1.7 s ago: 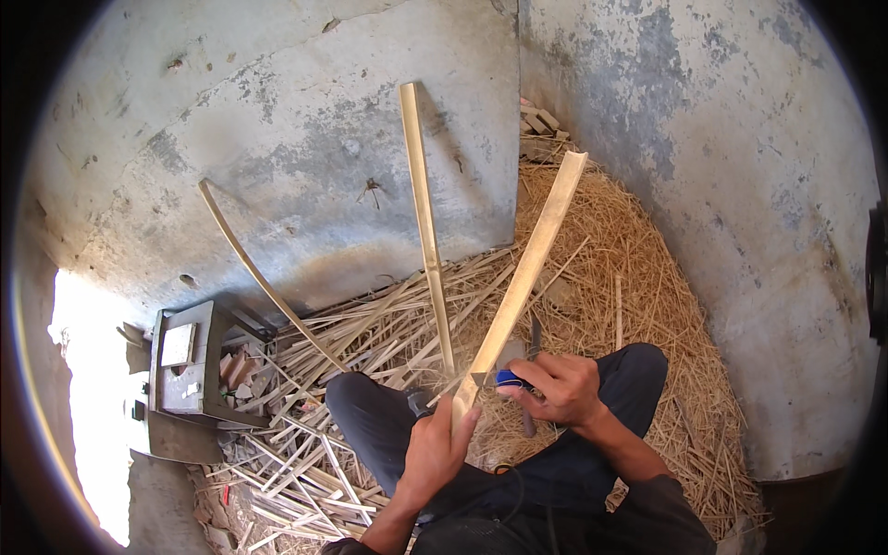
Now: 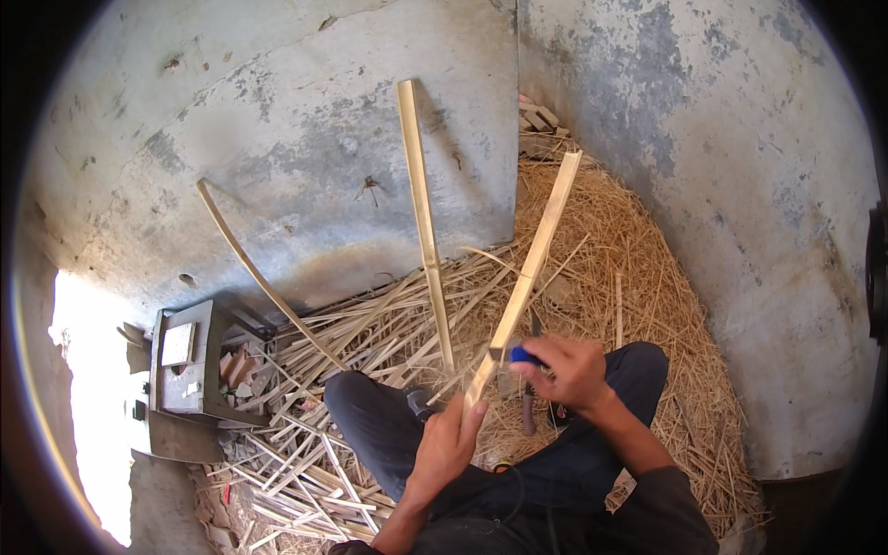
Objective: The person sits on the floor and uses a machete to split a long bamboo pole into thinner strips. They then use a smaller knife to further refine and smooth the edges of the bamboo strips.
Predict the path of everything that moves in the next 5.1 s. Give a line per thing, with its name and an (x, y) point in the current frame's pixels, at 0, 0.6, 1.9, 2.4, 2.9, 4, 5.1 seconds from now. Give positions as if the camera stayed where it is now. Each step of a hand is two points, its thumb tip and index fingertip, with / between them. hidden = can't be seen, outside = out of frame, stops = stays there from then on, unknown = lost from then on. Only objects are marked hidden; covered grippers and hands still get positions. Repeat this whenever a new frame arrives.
wide split bamboo strip: (522, 291) (502, 334) (513, 302) (514, 303) (508, 325) (495, 294) (521, 281)
small blue-handled knife: (520, 355) (564, 260) (509, 372) (513, 365) (551, 314) (563, 312) (508, 366)
left hand: (482, 405)/(473, 410) (466, 433)/(460, 441) (497, 399)/(466, 395) (496, 398)/(466, 397) (486, 414)/(462, 413) (461, 391)/(485, 404) (491, 389)/(472, 389)
right hand: (512, 368)/(524, 349) (554, 265)/(562, 255) (500, 387)/(512, 363) (506, 379)/(520, 357) (542, 325)/(553, 307) (555, 321)/(562, 303) (503, 379)/(512, 359)

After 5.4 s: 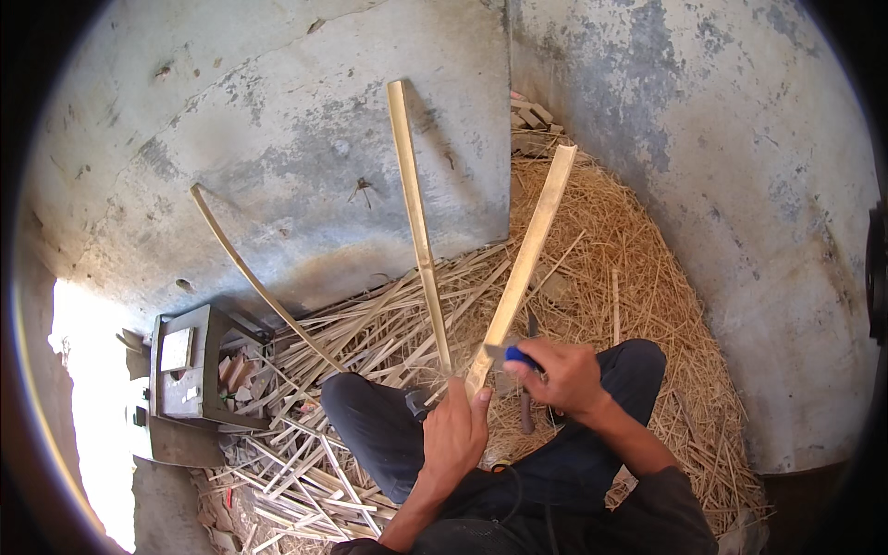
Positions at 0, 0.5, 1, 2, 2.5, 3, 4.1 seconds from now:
wide split bamboo strip: (516, 284) (512, 315) (490, 348) (508, 317) (501, 332) (483, 352) (509, 300)
small blue-handled knife: (515, 355) (567, 285) (619, 239) (543, 324) (571, 262) (573, 240) (505, 374)
left hand: (487, 391)/(466, 395) (479, 409)/(458, 414) (464, 429)/(441, 433) (488, 406)/(466, 406) (476, 423)/(455, 424) (457, 435)/(438, 443) (486, 403)/(468, 397)
right hand: (509, 365)/(523, 347) (557, 293)/(567, 279) (611, 237)/(613, 239) (532, 336)/(544, 318) (563, 269)/(569, 256) (562, 244)/(569, 237) (495, 385)/(505, 364)

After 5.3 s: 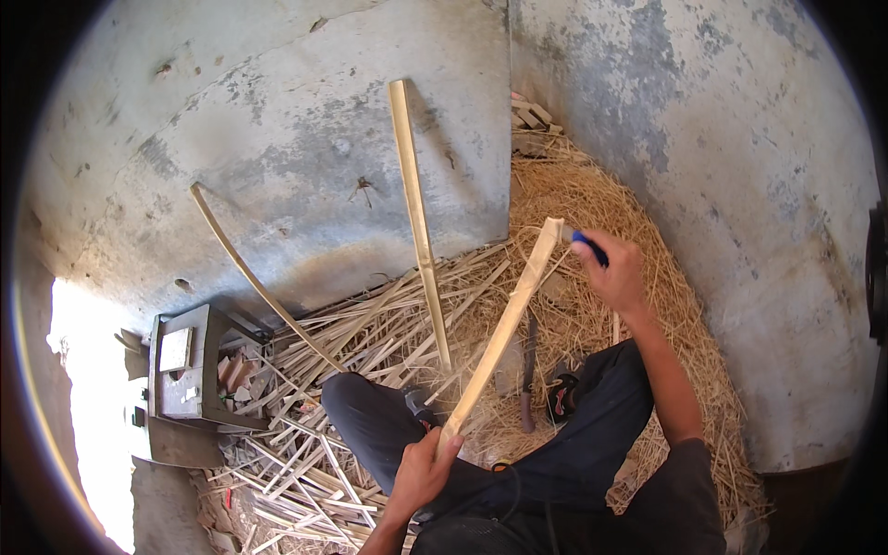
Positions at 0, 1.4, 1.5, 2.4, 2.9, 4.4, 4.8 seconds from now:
wide split bamboo strip: (495, 347) (499, 310) (496, 312) (457, 372) (473, 319) (528, 301) (519, 304)
small blue-handled knife: (584, 241) (503, 363) (504, 360) (627, 223) (606, 263) (517, 376) (512, 374)
left hand: (456, 439)/(450, 449) (484, 399)/(456, 405) (478, 403)/(453, 406) (434, 459)/(414, 467) (456, 411)/(450, 412) (482, 399)/(474, 415) (474, 400)/(473, 413)
right hand: (574, 245)/(582, 233) (497, 375)/(509, 355) (497, 372)/(509, 354) (612, 222)/(621, 225) (599, 270)/(606, 261) (508, 389)/(518, 369) (505, 385)/(516, 366)

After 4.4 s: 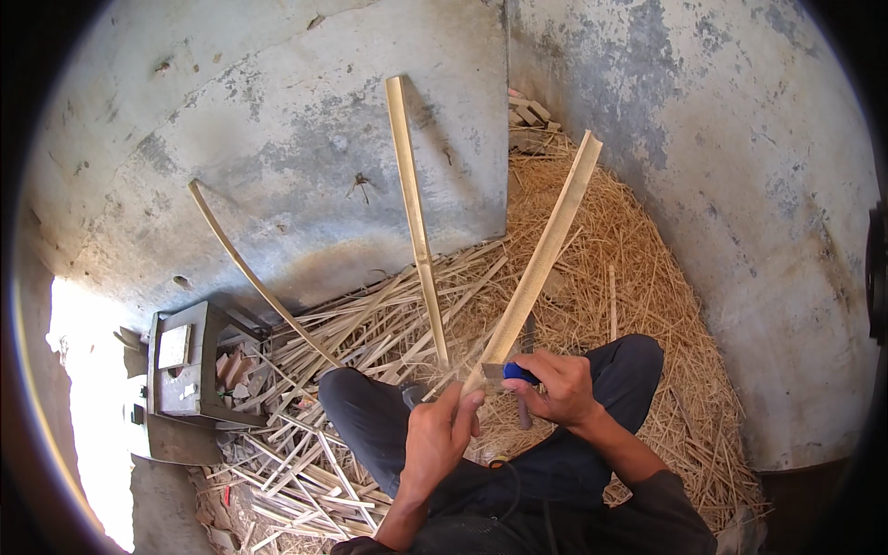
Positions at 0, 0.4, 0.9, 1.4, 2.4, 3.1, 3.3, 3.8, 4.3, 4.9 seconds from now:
wide split bamboo strip: (524, 296) (515, 299) (507, 325) (488, 343) (495, 304) (489, 310) (489, 319) (472, 364) (476, 321) (507, 296)
small blue-handled knife: (513, 370) (508, 368) (554, 306) (577, 242) (492, 369) (499, 352) (513, 327) (599, 240) (553, 280) (489, 371)
left hand: (478, 394)/(470, 409) (470, 395)/(469, 408) (456, 422)/(458, 435) (440, 438)/(442, 455) (459, 391)/(464, 402) (452, 405)/(458, 414) (450, 412)/(456, 424) (430, 451)/(437, 469) (442, 395)/(460, 414) (476, 388)/(472, 386)
right hand: (504, 384)/(514, 363) (500, 380)/(512, 360) (547, 315)/(557, 302) (572, 239)/(579, 235) (486, 381)/(495, 363) (494, 366)/(502, 346) (506, 338)/(515, 323) (592, 242)/(604, 246) (548, 289)/(555, 279) (487, 385)/(492, 365)

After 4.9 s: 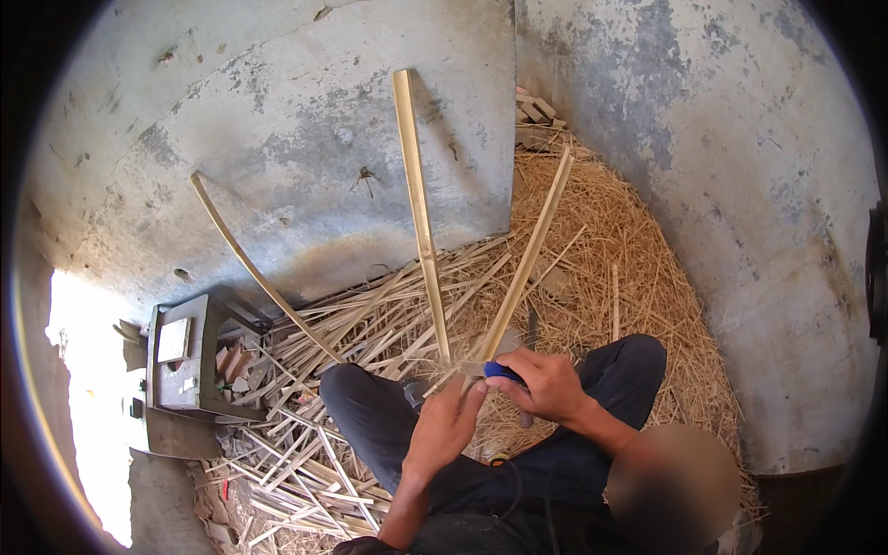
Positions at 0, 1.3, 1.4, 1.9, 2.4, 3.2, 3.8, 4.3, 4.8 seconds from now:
wide split bamboo strip: (513, 294) (511, 283) (511, 286) (508, 291) (515, 332) (505, 297) (512, 281) (504, 333) (518, 290)
small blue-handled knife: (494, 369) (497, 367) (496, 366) (497, 364) (592, 265) (539, 319) (500, 353) (596, 247) (494, 372)
left hand: (481, 387)/(476, 384) (480, 382)/(464, 378) (479, 381)/(464, 380) (474, 381)/(460, 382) (470, 411)/(458, 417) (456, 390)/(463, 405) (469, 387)/(465, 394) (452, 420)/(457, 437) (470, 388)/(477, 402)
right hand: (492, 384)/(497, 363) (492, 380)/(501, 362) (493, 380)/(502, 362) (492, 374)/(503, 357) (584, 268)/(589, 263) (534, 326)/(542, 311) (500, 357)/(510, 340) (589, 252)/(591, 251) (490, 383)/(497, 365)

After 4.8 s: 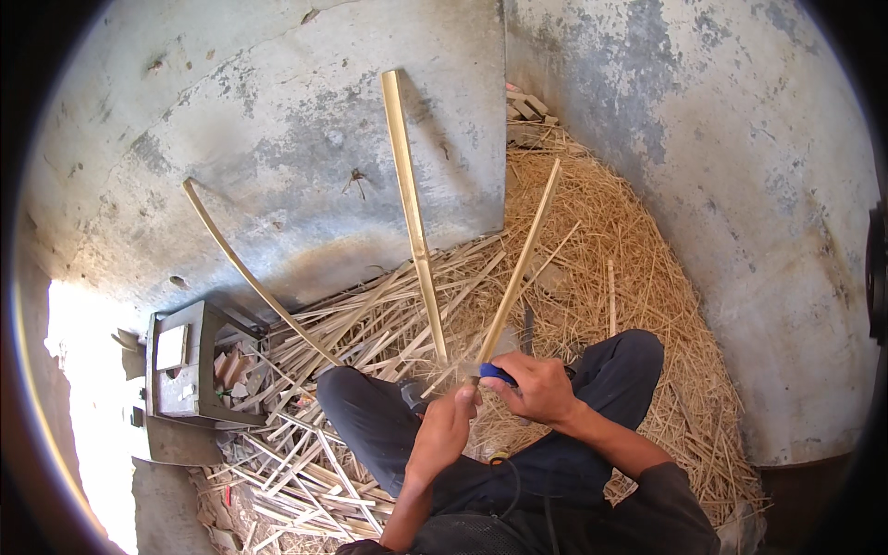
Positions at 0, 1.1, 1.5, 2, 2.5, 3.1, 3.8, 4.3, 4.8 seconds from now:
wide split bamboo strip: (512, 289) (494, 311) (506, 293) (507, 343) (480, 322) (501, 294) (494, 295) (501, 317) (473, 340)
small blue-handled knife: (490, 372) (495, 363) (488, 377) (579, 253) (523, 331) (488, 366) (490, 346) (532, 280) (604, 226)
left hand: (466, 388)/(474, 402) (447, 396)/(472, 417) (462, 389)/(472, 403) (460, 428)/(459, 438) (436, 398)/(459, 428) (456, 390)/(472, 417) (450, 390)/(464, 416) (450, 413)/(459, 431) (429, 423)/(443, 451)
right hand: (486, 383)/(493, 364) (496, 373)/(503, 356) (484, 389)/(491, 372) (572, 259)/(578, 260) (516, 340)/(527, 323) (488, 377)/(497, 359) (489, 360)/(500, 342) (522, 293)/(532, 278) (592, 226)/(600, 229)

